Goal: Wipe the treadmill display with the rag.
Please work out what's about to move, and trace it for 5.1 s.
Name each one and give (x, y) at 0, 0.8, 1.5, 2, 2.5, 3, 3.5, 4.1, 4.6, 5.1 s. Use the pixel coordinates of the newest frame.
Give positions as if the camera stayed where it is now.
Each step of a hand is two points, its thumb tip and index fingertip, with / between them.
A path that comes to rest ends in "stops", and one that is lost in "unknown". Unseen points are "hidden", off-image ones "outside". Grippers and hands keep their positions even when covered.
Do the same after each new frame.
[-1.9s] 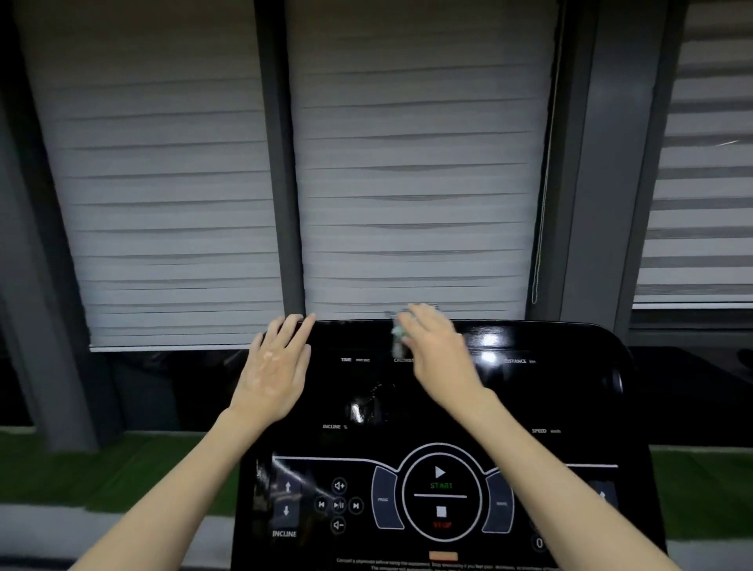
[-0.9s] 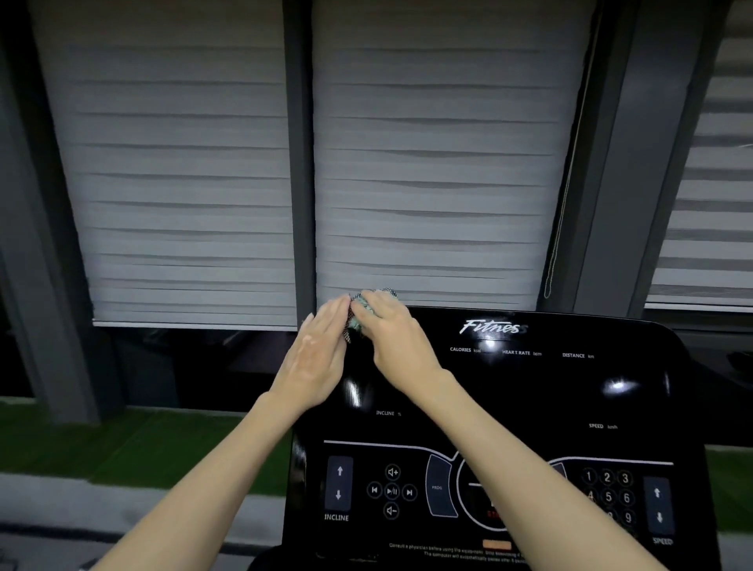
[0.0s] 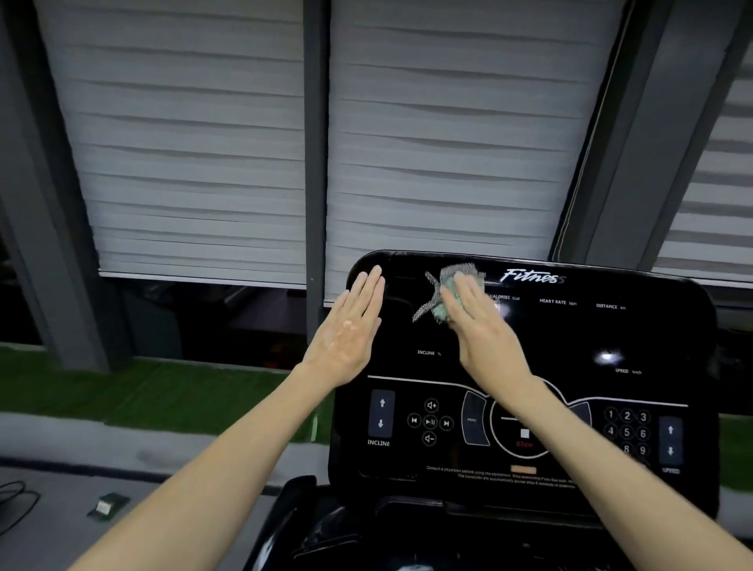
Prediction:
green and gray rag: (453, 292) (473, 359) (490, 377) (635, 310) (502, 396) (530, 375) (629, 308) (591, 368) (361, 417) (386, 461)
left hand: (373, 318)/(376, 277) (370, 320)/(374, 279) (369, 321)/(373, 280) (438, 280)/(439, 246) (437, 279)/(433, 250) (437, 280)/(433, 251) (438, 279)/(434, 253) (405, 287)/(404, 250) (399, 289)/(397, 251) (397, 290)/(398, 250)
right hand: (471, 330)/(452, 287) (491, 406)/(469, 354) (501, 417)/(490, 370) (621, 323)/(639, 299) (530, 432)/(494, 387) (532, 408)/(521, 364) (610, 328)/(622, 294) (583, 406)/(588, 356) (359, 452)/(352, 403) (414, 480)/(391, 472)

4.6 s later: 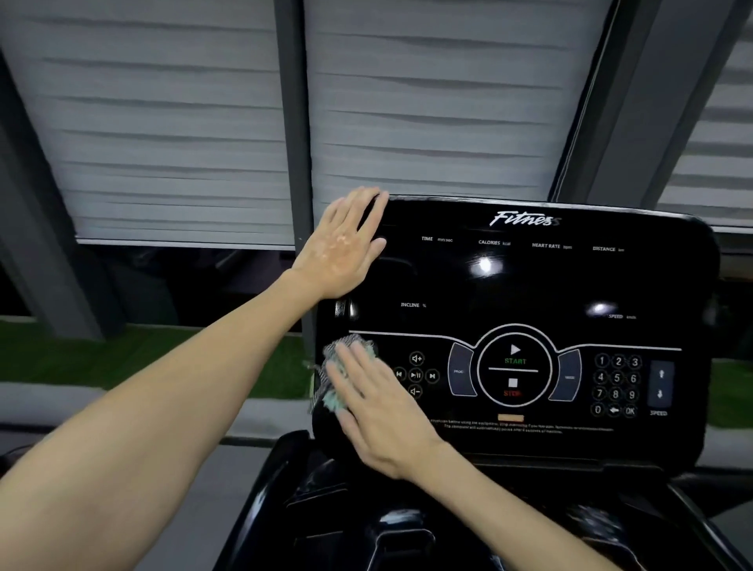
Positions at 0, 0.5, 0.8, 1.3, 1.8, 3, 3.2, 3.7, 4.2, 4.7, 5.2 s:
green and gray rag: (342, 373) (371, 416) (361, 419) (338, 420) (481, 427) (523, 430) (613, 431) (578, 431) (595, 425) (666, 438) (585, 421)
left hand: (379, 238)/(377, 196) (378, 240)/(378, 195) (378, 241)/(378, 195) (376, 241)/(378, 194) (455, 289)/(462, 241) (515, 313)/(530, 275) stops
right hand: (341, 407)/(333, 360) (399, 432)/(376, 426) (392, 434)/(362, 431) (358, 435)/(341, 433) (531, 453)/(469, 434) (568, 449)/(511, 441) (686, 462)/(601, 445) (639, 451)/(569, 444) (641, 443)/(584, 435) (706, 453)/(655, 441) (628, 431)/(571, 425)

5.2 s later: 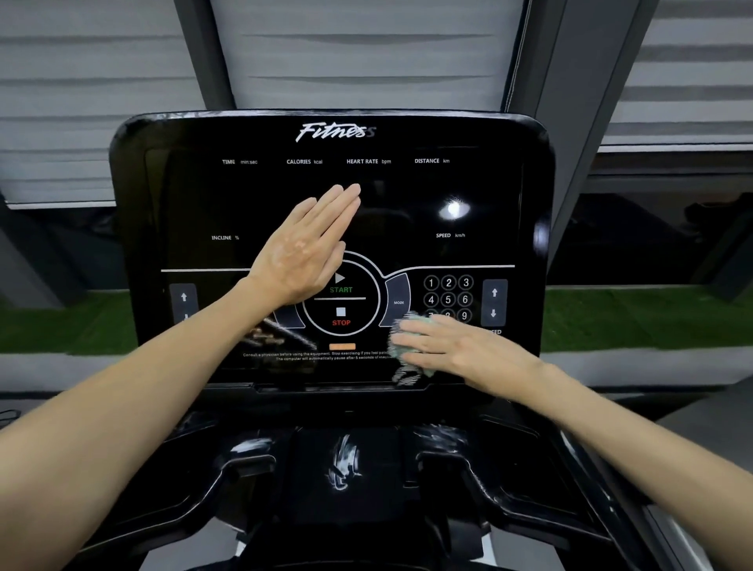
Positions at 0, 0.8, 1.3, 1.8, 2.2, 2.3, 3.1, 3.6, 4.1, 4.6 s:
green and gray rag: (413, 344) (382, 331) (362, 394) (353, 394) (340, 394) (289, 396) (204, 394) (193, 397) (192, 395) (222, 392)
left hand: (338, 239)/(352, 197) (337, 242)/(350, 198) (280, 322)/(294, 283) (251, 382)/(261, 346) (203, 350)/(208, 310) (182, 323)/(184, 284) (186, 316)/(182, 274) stops
right hand: (449, 350)/(403, 349) (406, 337)/(373, 334) (390, 409)/(347, 389) (353, 428)/(340, 384) (350, 428)/(328, 376) (294, 419)/(287, 381) (226, 419)/(185, 390) (213, 445)/(172, 407) (212, 435)/(172, 401) (242, 416)/(209, 388)

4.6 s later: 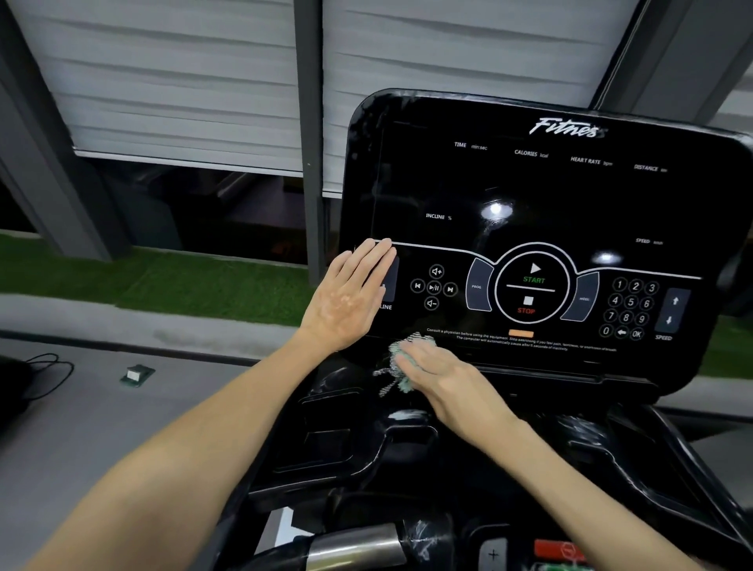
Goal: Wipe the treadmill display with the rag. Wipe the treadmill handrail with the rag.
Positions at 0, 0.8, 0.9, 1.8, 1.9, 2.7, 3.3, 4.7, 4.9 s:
green and gray rag: (407, 361) (513, 379) (531, 380) (502, 316) (503, 317) (450, 329) (375, 331) (287, 356) (287, 362)
left hand: (378, 285)/(384, 245) (377, 286)/(383, 248) (378, 287)/(383, 248) (496, 307)/(493, 279) (496, 304)/(491, 297) (478, 340)/(441, 320) (380, 306)/(379, 312) (297, 367)/(301, 356) (294, 349)/(291, 367)
right hand: (423, 386)/(400, 356) (534, 405)/(507, 370) (555, 408)/(525, 371) (510, 293)/(485, 289) (512, 294)/(486, 293) (464, 319)/(443, 311) (402, 305)/(380, 304) (338, 255)/(354, 206) (340, 257)/(355, 206)

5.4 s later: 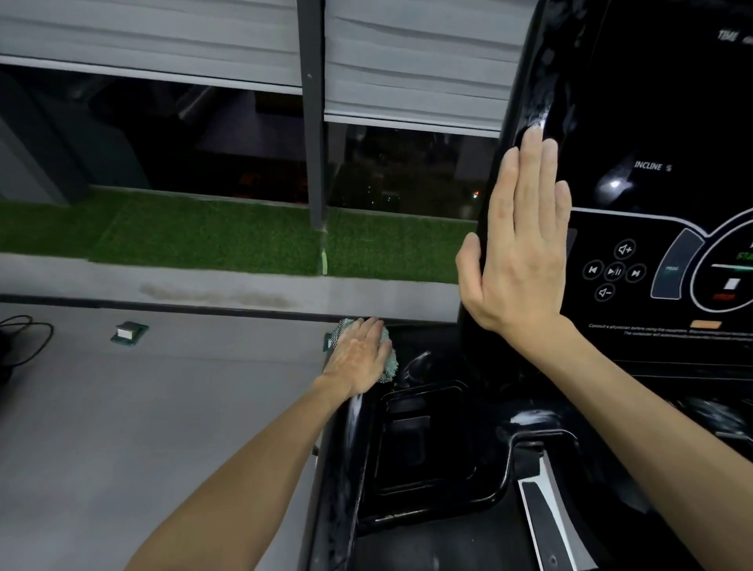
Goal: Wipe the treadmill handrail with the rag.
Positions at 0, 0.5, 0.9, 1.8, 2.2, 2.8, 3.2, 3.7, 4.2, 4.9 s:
green and gray rag: (364, 350) (355, 413) (363, 362) (365, 369) (355, 428) (360, 399) (346, 487) (351, 460) (339, 540) (347, 537)
left hand: (386, 337)/(377, 316) (374, 406)/(366, 364) (385, 349)/(373, 323) (386, 357)/(376, 327) (378, 427)/(372, 379) (383, 392)/(372, 352) (374, 494)/(363, 430) (375, 455)/(363, 406) (366, 531)/(354, 473) (382, 549)/(361, 466)
right hand: (481, 229)/(523, 148) (484, 233)/(523, 150) (481, 233)/(519, 155) (460, 296)/(497, 237) (461, 298)/(495, 239) (464, 299)/(496, 240) (466, 305)/(494, 246) (462, 349)/(483, 284) (487, 570)/(495, 554) outside

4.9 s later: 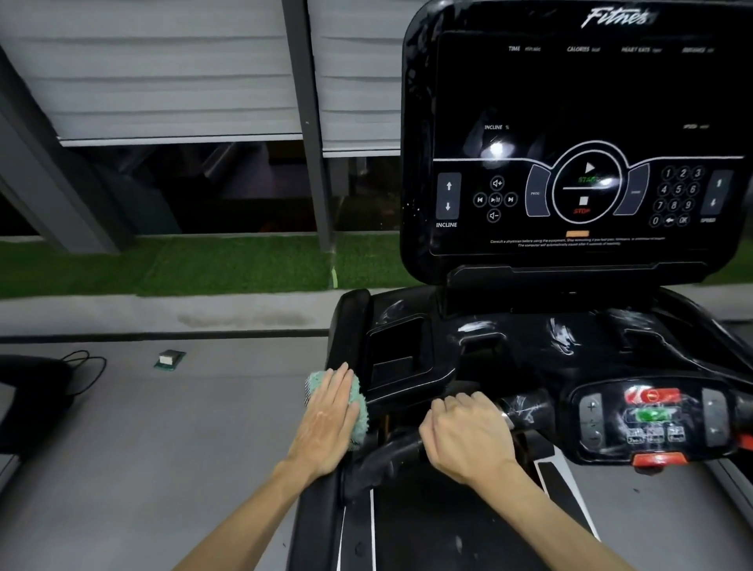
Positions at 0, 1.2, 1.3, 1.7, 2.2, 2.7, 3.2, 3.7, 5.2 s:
green and gray rag: (338, 405) (346, 370) (345, 369) (344, 372) (355, 323) (373, 322) (393, 301) (396, 311) (424, 362)
left hand: (359, 402)/(348, 366) (367, 363)/(354, 335) (364, 361)/(352, 333) (362, 369)/(352, 337) (370, 314)/(362, 293) (389, 318)/(384, 297) (410, 288)/(406, 289) (411, 299)/(405, 297) (434, 356)/(419, 338)
right hand: (432, 417)/(450, 437) (404, 239)/(408, 194) (401, 239)/(401, 196) (401, 237)/(401, 194) (400, 237)/(402, 193) (400, 236)/(400, 192) (400, 236)/(399, 192) (407, 228)/(406, 187) (407, 230)/(407, 190)

